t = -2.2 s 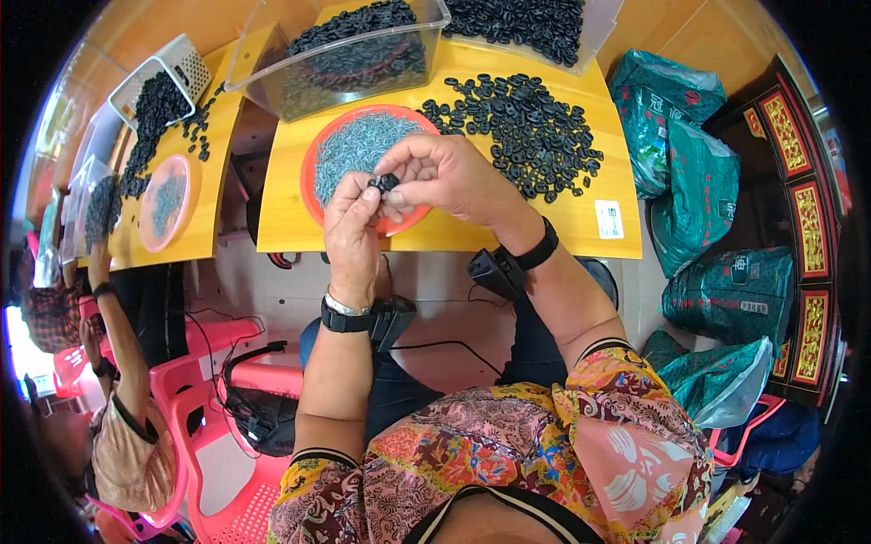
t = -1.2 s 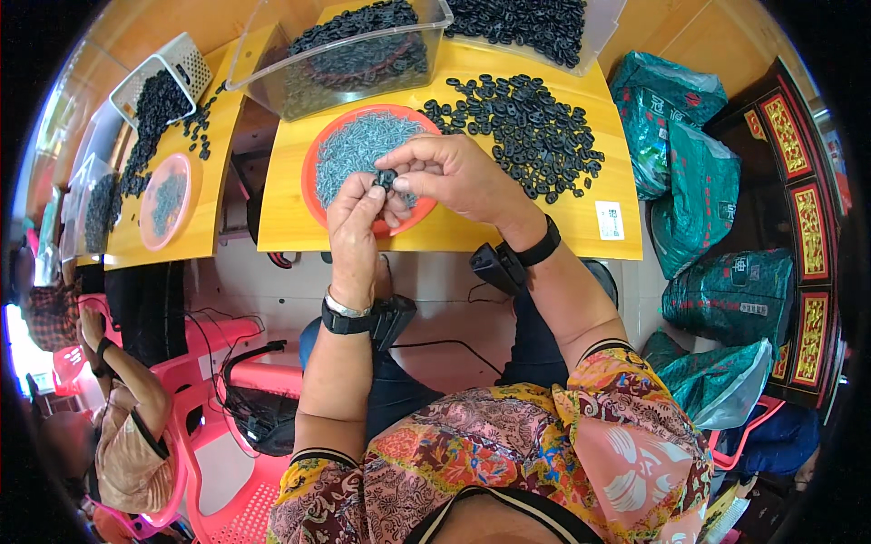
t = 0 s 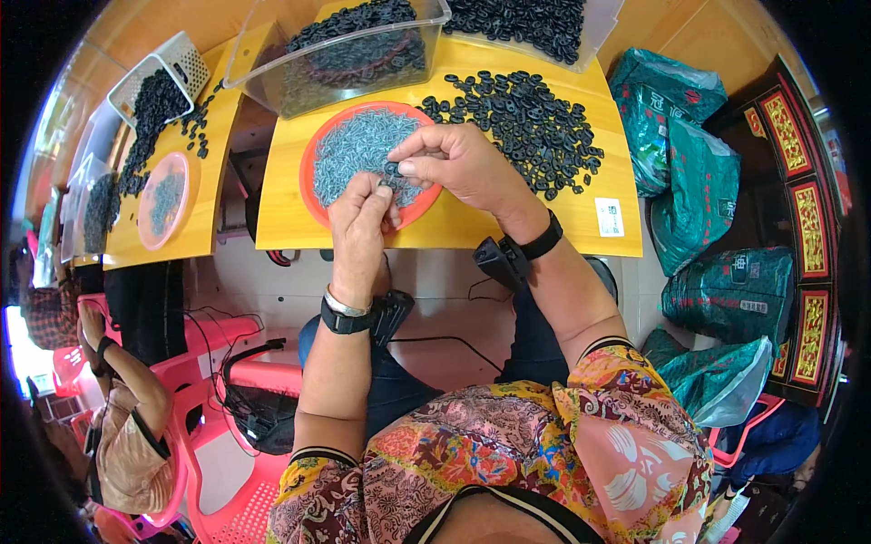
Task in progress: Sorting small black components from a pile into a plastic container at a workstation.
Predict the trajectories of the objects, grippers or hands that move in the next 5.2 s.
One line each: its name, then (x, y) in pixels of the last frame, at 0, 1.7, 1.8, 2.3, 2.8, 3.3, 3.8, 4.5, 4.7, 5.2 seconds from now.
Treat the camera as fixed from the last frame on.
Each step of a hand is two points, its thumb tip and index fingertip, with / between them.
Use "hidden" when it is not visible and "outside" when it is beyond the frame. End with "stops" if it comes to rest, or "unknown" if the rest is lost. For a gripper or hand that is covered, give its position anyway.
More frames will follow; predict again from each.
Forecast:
small black plastic clip half: (391, 169) (388, 174) (387, 174) (386, 178) (388, 177) (390, 183) (385, 193) (401, 212) hidden hidden
left hand: (384, 189)/(391, 200) (384, 188)/(392, 198) (384, 188)/(393, 199) (383, 188)/(389, 204) (381, 188)/(391, 201) (384, 192)/(383, 186) (379, 200)/(380, 189) (364, 191)/(376, 191) (350, 182)/(364, 189) (361, 174)/(369, 184)
right hand: (405, 169)/(392, 160) (402, 174)/(390, 169) (401, 175)/(389, 170) (398, 182)/(384, 174) (395, 198)/(382, 175) (397, 200)/(380, 176) (396, 205)/(378, 187) (414, 224)/(402, 211) (392, 72)/(379, 50) (469, 136)/(471, 132)

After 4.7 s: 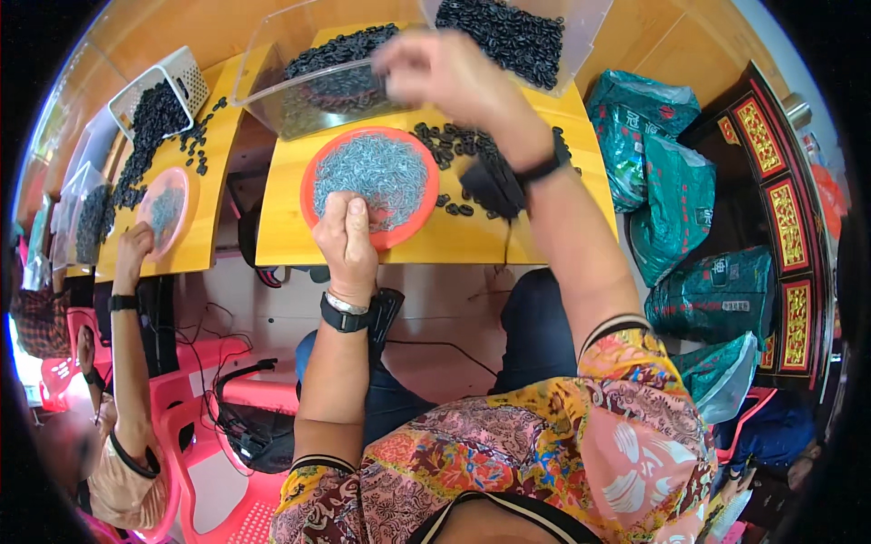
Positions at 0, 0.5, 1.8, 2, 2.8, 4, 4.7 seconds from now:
left hand: (353, 200)/(364, 207) (362, 192)/(369, 203) (385, 199)/(397, 208) (377, 198)/(397, 205) (375, 200)/(384, 205) (369, 202)/(374, 210) (375, 205)/(379, 215)
right hand: (394, 99)/(382, 78) (458, 159)/(460, 155) (397, 196)/(389, 193) (400, 202)/(390, 198) (395, 198)/(389, 198) (380, 180)/(378, 187) (385, 189)/(383, 194)

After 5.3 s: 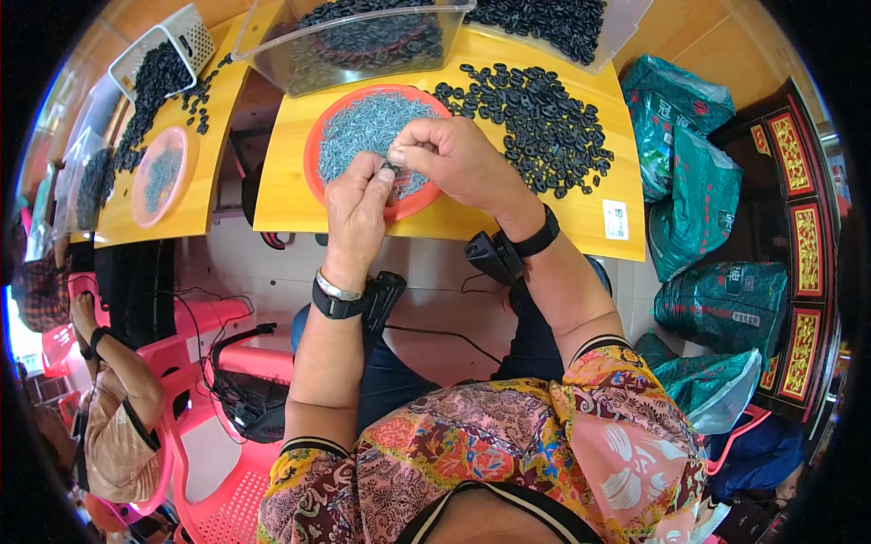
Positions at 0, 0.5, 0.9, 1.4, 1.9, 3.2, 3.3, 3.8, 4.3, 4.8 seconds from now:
small black plastic clip half: (389, 167) (388, 170) (379, 163) (390, 169) (408, 176) stops
small black plastic clip half: hidden hidden hidden (495, 135) (491, 158) (437, 151) (432, 155) (421, 161) (421, 161) (415, 174)
left hand: (386, 173)/(389, 181) (387, 176)/(396, 183) (376, 168)/(384, 177) (386, 173)/(393, 181) (402, 181)/(407, 188) (405, 179)/(405, 191) (406, 180)/(405, 192) (411, 184)/(414, 191) (407, 182)/(410, 190) (404, 182)/(412, 188)
right hand: (399, 158)/(401, 162) (400, 164)/(401, 167) (517, 120)/(518, 111) (505, 142)/(510, 137) (492, 163)/(488, 151) (447, 153)/(442, 149) (443, 157)/(439, 151) (433, 161)/(419, 151) (434, 159)/(421, 152) (421, 180)/(408, 170)

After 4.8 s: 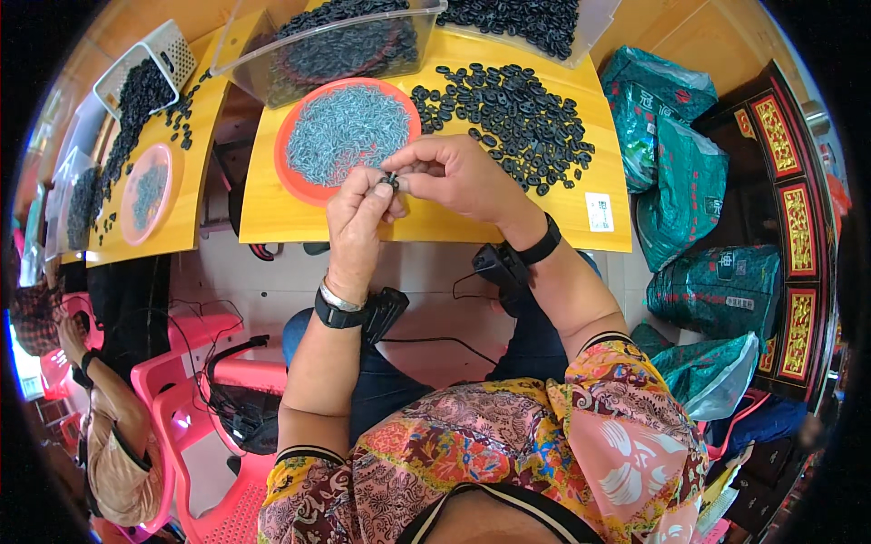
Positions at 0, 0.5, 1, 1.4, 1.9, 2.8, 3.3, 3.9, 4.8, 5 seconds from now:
left hand: (383, 187)/(391, 192) (386, 190)/(394, 192) (378, 183)/(390, 187) (383, 185)/(390, 191) (386, 186)/(389, 194) (384, 186)/(387, 197) (376, 183)/(386, 191) (384, 190)/(380, 174) (386, 191)/(387, 185) (384, 185)/(391, 184)
right hand: (400, 184)/(386, 174) (401, 180)/(399, 168) (401, 171)/(400, 164) (409, 170)/(406, 162) (407, 169)/(403, 159) (396, 177)/(393, 167) (391, 193)/(386, 172) (403, 192)/(390, 166) stops

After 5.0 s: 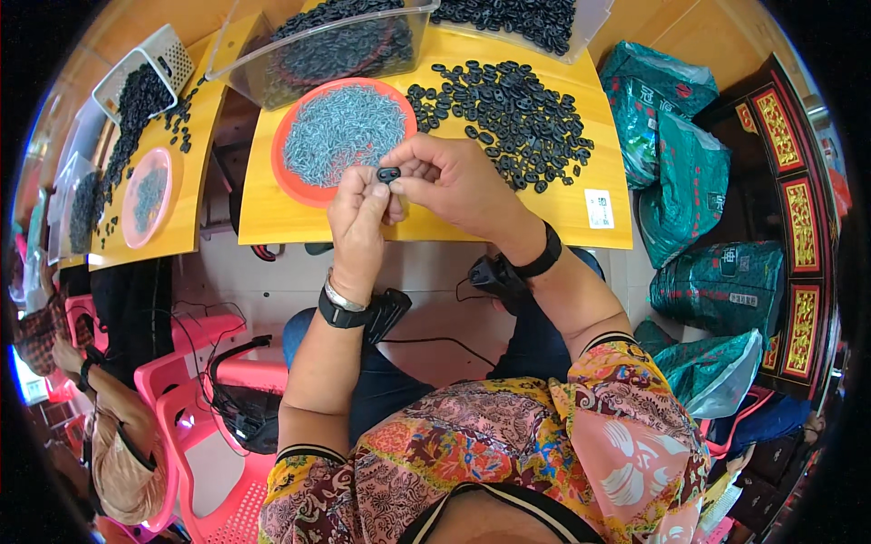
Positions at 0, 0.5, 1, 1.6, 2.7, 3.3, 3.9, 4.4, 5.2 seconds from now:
small black plastic clip half: (388, 174) (388, 181) (383, 176) (390, 166) (385, 173) (391, 176) (405, 162) (401, 172) (400, 176)
left hand: (380, 186)/(387, 185) (389, 191)/(393, 188) (381, 183)/(388, 186) (391, 188)/(395, 197) (380, 183)/(384, 193) (380, 183)/(384, 194) (389, 184)/(394, 194) (392, 185)/(391, 199) (393, 187)/(393, 201)
right hand: (398, 185)/(389, 171) (399, 181)/(391, 172) (394, 179)/(391, 172) (402, 165)/(390, 157) (398, 178)/(383, 167) (404, 186)/(388, 170) (414, 161)/(402, 156) (408, 168)/(398, 164) (409, 172)/(396, 168)

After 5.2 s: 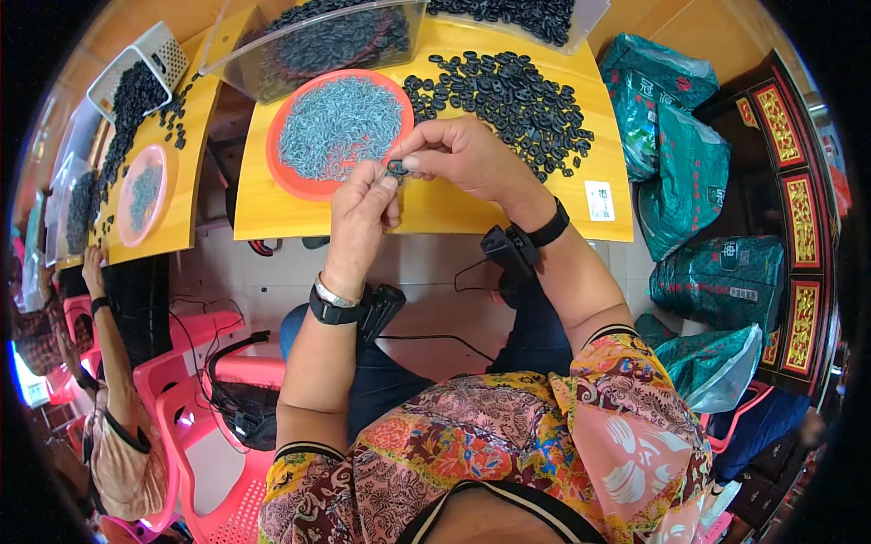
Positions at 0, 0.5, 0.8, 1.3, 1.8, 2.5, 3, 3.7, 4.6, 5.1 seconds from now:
left hand: (390, 179)/(390, 193) (385, 176)/(386, 188) (384, 177)/(387, 184) (382, 177)/(386, 187) (382, 181)/(382, 192) (387, 187)/(377, 197) (383, 174)/(384, 183) (354, 161)/(365, 177) (359, 167)/(367, 183) (355, 169)/(364, 187)
right hand: (407, 163)/(393, 159) (400, 174)/(388, 162) (402, 168)/(388, 157) (399, 181)/(385, 162) (398, 189)/(379, 163) (398, 193)/(378, 171) (400, 179)/(383, 162) (364, 4)/outside (494, 125)/(495, 113) (484, 138)/(483, 139)

